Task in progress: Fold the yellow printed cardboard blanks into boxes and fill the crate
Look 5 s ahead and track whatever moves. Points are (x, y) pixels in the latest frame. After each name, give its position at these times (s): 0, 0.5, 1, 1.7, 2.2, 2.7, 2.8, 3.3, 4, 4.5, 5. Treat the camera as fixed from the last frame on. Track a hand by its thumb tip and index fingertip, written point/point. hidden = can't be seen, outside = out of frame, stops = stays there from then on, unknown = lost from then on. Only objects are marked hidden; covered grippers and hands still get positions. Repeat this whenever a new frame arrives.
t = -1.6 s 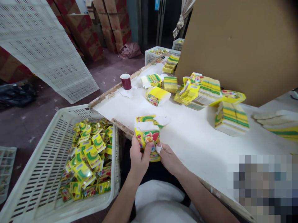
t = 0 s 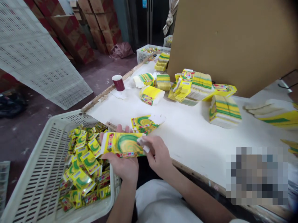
yellow printed cardboard box: (123, 145) (119, 148) (126, 143) (140, 139) (144, 135) (141, 145) (149, 142) (150, 143) (148, 150) (146, 146) (87, 147)
left hand: (104, 153)/(108, 131) (92, 163)/(103, 135) (110, 150)/(129, 132) (132, 135)/(135, 135) (139, 138)/(141, 136) (144, 153)/(130, 128) (153, 156)/(144, 132) (151, 151)/(143, 134) (151, 152)/(147, 137) (150, 152)/(145, 138) (112, 147)/(89, 142)
right hand: (147, 149)/(141, 139) (132, 159)/(138, 149) (140, 150)/(135, 142) (145, 143)/(145, 139) (149, 138)/(149, 137) (159, 143)/(150, 145) (155, 148)/(147, 150) (153, 141)/(157, 127) (155, 150)/(148, 136) (154, 151)/(147, 146) (154, 127)/(149, 116)

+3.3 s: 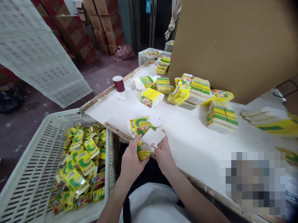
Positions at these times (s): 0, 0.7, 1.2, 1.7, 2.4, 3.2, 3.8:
yellow printed cardboard box: (148, 145) (145, 152) (143, 148) (83, 147) (81, 151) stops
yellow printed cardboard box: hidden hidden (140, 126) (140, 126) (129, 145) (137, 148) (149, 149)
left hand: (148, 153)/(141, 136) (148, 154)/(145, 139) (147, 154)/(143, 140) (109, 148)/(86, 142) (128, 136)/(130, 134) (143, 156)/(130, 128) (149, 159)/(147, 147)
right hand: (150, 143)/(155, 129) (152, 153)/(146, 138) (151, 153)/(144, 148) (152, 129)/(148, 118) (135, 164)/(137, 143) (151, 145)/(145, 147) unknown

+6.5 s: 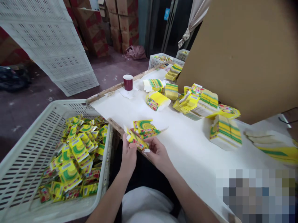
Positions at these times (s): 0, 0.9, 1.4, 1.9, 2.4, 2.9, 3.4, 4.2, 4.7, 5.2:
yellow printed cardboard box: (136, 141) (152, 148) (147, 147) (147, 150) (121, 142) hidden hidden hidden hidden hidden
yellow printed cardboard box: hidden hidden hidden hidden (143, 127) (141, 130) (137, 140) (152, 151) (145, 149) (146, 150)
left hand: (135, 138)/(136, 134) (151, 158)/(149, 138) (146, 155)/(142, 138) (145, 158)/(147, 143) (125, 149)/(117, 135) (137, 147)/(131, 132) (133, 137)/(135, 132) (152, 160)/(150, 138) (146, 156)/(143, 137) (145, 156)/(144, 142)
right hand: (142, 151)/(144, 144) (154, 145)/(155, 130) (153, 151)/(147, 141) (151, 157)/(145, 154) (149, 141)/(150, 123) (151, 140)/(151, 129) (141, 151)/(142, 143) (152, 147)/(154, 130) (151, 151)/(143, 138) (153, 155)/(145, 150)

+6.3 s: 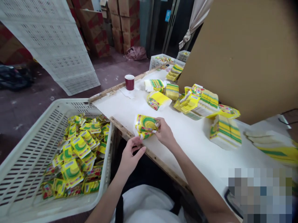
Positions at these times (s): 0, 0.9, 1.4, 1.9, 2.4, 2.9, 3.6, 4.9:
yellow printed cardboard box: (147, 124) (145, 138) (151, 143) (147, 148) (146, 149) (146, 146) (144, 146) hidden
yellow printed cardboard box: hidden hidden hidden hidden hidden hidden (145, 125) (130, 142)
left hand: (145, 147)/(140, 137) (136, 141)/(133, 130) (150, 155)/(147, 138) (148, 153)/(144, 137) (145, 156)/(144, 141) (145, 153)/(144, 137) (144, 153)/(142, 138) (127, 138)/(134, 137)
right hand: (156, 131)/(154, 120) (157, 141)/(150, 138) (154, 143)/(160, 125) (149, 152)/(143, 139) (153, 155)/(143, 149) (148, 153)/(145, 139) (146, 154)/(143, 136) (136, 162)/(143, 149)

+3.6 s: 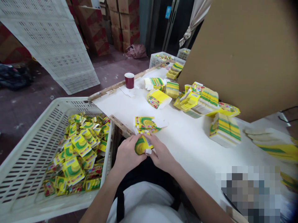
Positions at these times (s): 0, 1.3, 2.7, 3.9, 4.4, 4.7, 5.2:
yellow printed cardboard box: (145, 123) (131, 139) (148, 139) (146, 142) (150, 145) (120, 151) (54, 165)
left hand: (145, 151)/(143, 136) (127, 136)/(135, 135) (153, 150)/(144, 131) (146, 150)/(145, 135) (147, 151)/(149, 137) unknown
right hand: (147, 152)/(143, 134) (137, 159)/(143, 146) (155, 138)/(155, 124) (150, 149)/(143, 138) (149, 150)/(147, 135) (159, 131)/(159, 119) (155, 130)/(154, 122)

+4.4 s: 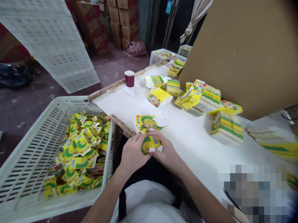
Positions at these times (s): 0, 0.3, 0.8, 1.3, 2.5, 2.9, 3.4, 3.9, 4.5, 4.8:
yellow printed cardboard box: (151, 144) (121, 151) (54, 166) stops
yellow printed cardboard box: (146, 122) (146, 122) (146, 123) (132, 137) (153, 146) (154, 146) (147, 143) (147, 144) (150, 144) (151, 142)
right hand: (150, 150)/(148, 134) (160, 130)/(160, 118) (156, 129)/(155, 120) (136, 157)/(138, 138) (153, 141)/(147, 129) (154, 137)/(147, 128) (154, 150)/(140, 144) (154, 149)/(142, 145) (156, 148)/(146, 145) (155, 145)/(148, 141)

